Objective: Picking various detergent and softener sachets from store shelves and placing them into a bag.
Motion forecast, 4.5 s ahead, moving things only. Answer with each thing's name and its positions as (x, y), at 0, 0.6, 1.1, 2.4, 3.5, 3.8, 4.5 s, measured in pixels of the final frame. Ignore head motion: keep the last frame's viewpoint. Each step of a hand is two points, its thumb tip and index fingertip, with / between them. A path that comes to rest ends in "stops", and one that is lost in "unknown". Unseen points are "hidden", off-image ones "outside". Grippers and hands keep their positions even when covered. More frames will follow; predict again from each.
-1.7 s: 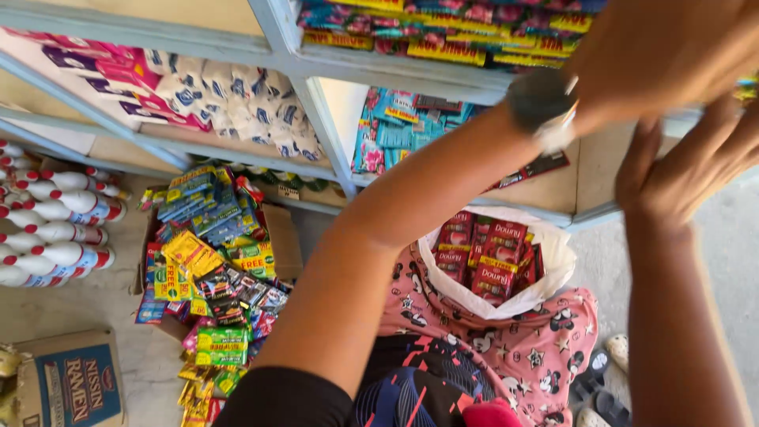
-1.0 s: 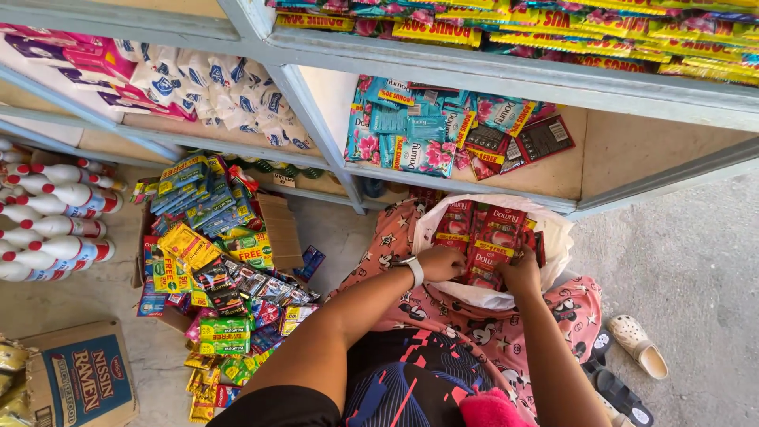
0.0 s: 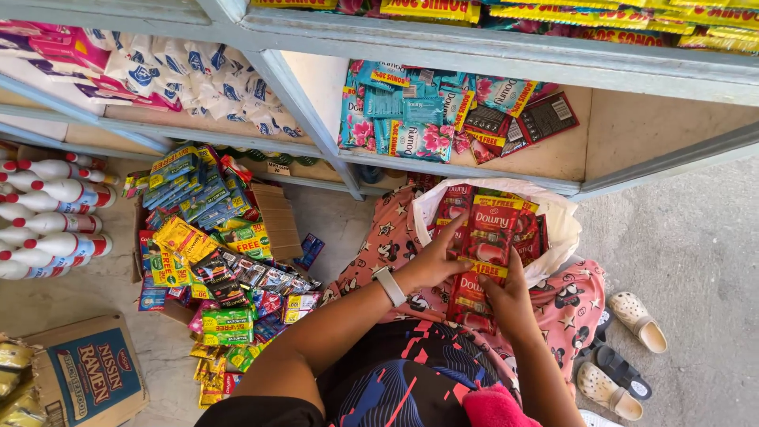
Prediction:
red Downy sachet strip: (486, 259) (526, 197) outside hidden hidden hidden hidden
red Downy sachet strip: hidden hidden hidden hidden (467, 229) (483, 232) (525, 219)
left hand: (473, 266)/(470, 215) (486, 229)/(523, 189) outside (725, 51)/outside (462, 226)/(458, 225) (472, 225)/(479, 219) (504, 271)/(503, 247)
right hand: (480, 277)/(496, 243) (514, 253)/(551, 203) outside unknown

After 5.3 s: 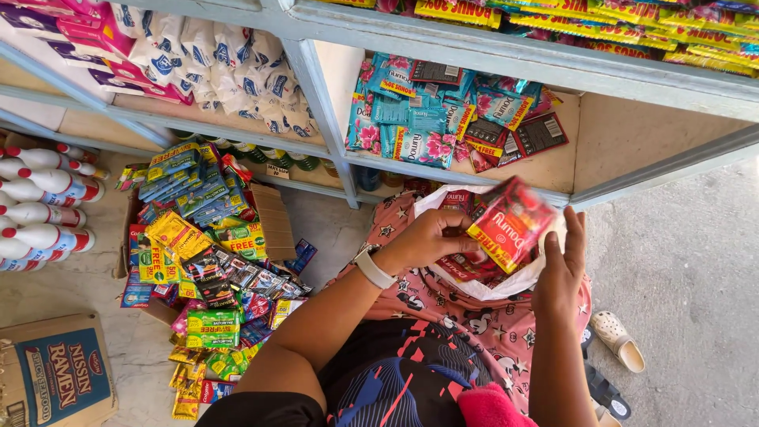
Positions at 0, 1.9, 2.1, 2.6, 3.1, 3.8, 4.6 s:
red Downy sachet strip: (508, 228) hidden outside outside hidden hidden hidden
right hand: (551, 239)/(567, 210) outside outside outside unknown

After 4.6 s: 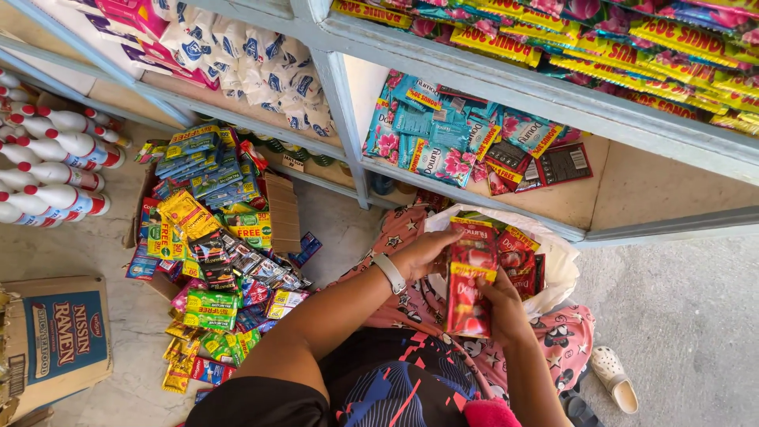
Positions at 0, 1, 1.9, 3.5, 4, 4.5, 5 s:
red Downy sachet strip: (471, 279) (505, 255) (528, 259) outside hidden hidden hidden
left hand: (462, 235)/(465, 243) (486, 257)/(492, 229) (506, 267)/(497, 208) outside (381, 307)/(390, 296) (372, 327)/(373, 322) (366, 332)/(369, 325)
right hand: (478, 279)/(477, 258) (517, 270)/(525, 263) (561, 265)/(572, 262) outside (622, 237)/(622, 232) (509, 281)/(506, 273) (501, 295)/(501, 288)

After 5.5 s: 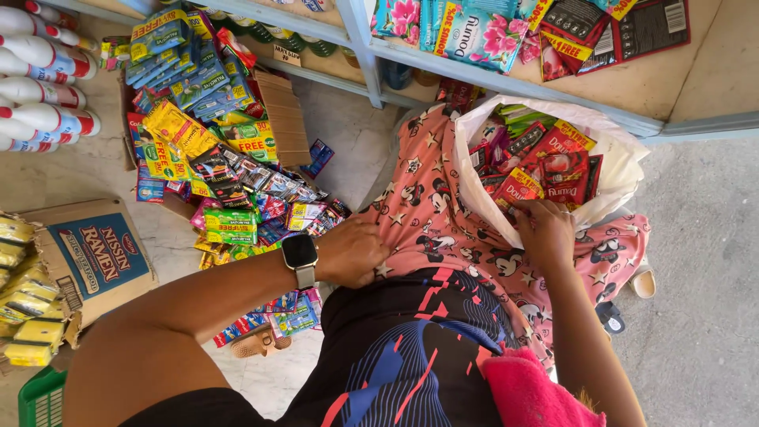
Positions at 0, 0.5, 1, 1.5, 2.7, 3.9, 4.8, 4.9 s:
red Downy sachet strip: (540, 170) (551, 185) (549, 195) (537, 193) (607, 210) (540, 224) hidden hidden
left hand: (369, 270)/(371, 258) (513, 201)/(522, 188) (521, 199)/(516, 181) (522, 186)/(522, 170) (539, 198)/(555, 163) (495, 205)/(477, 170) unknown
right hand: (519, 212)/(521, 203) (564, 204)/(596, 163) (577, 204)/(582, 202) (582, 210)/(591, 203) (549, 186)/(526, 173) (496, 205)/(562, 142) unknown

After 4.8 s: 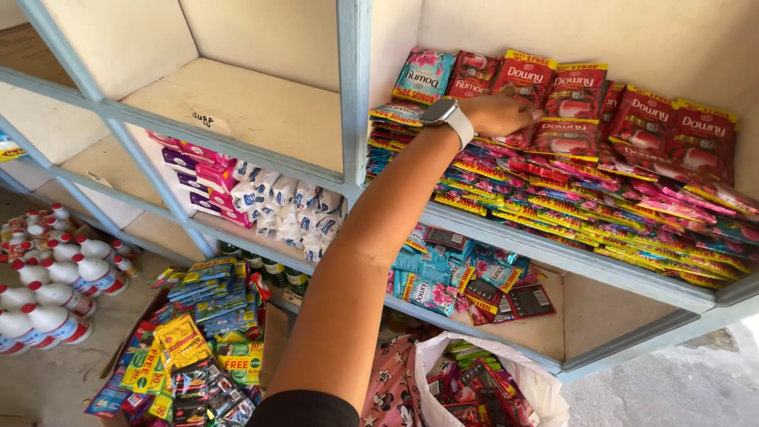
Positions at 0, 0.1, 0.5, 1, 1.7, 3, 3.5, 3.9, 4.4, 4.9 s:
red Downy sachet strip: hidden hidden hidden hidden (485, 406) (474, 386) (545, 329) (486, 324) (472, 374) (451, 387)
left hand: (538, 109)/(534, 104) (539, 109)/(534, 109) (518, 120)/(516, 121) (551, 197)/(559, 181) (464, 412)/(462, 410) (479, 360)/(488, 360) (513, 359)/(511, 316) (470, 327)/(472, 314) (465, 378)/(460, 344) (443, 381)/(449, 343)

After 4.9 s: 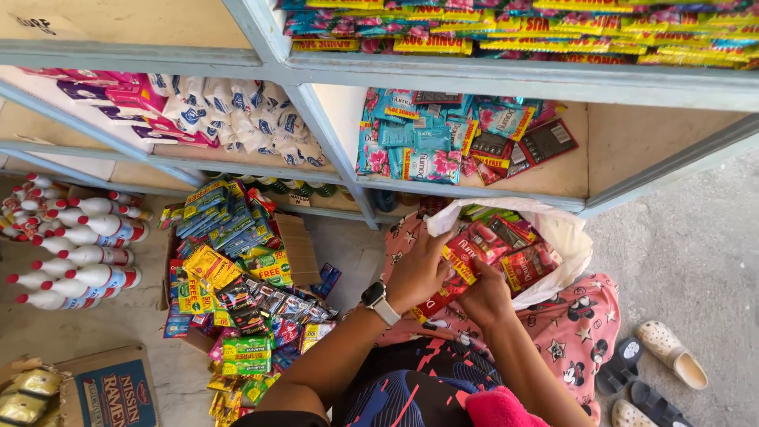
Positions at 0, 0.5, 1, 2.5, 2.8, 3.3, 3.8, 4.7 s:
red Downy sachet strip: (460, 267) outside outside hidden hidden hidden hidden hidden
left hand: (450, 265)/(449, 226) (449, 74)/(454, 29) outside (322, 373)/(316, 370) (342, 402)/(343, 398) (358, 398)/(359, 395) (353, 395)/(351, 391) (502, 281)/(494, 268)
right hand: (485, 253)/(461, 244) (527, 56)/outside outside (484, 319)/(485, 304) (464, 324)/(465, 310) (458, 318)/(459, 303) (457, 319)/(458, 304) (460, 324)/(459, 312)

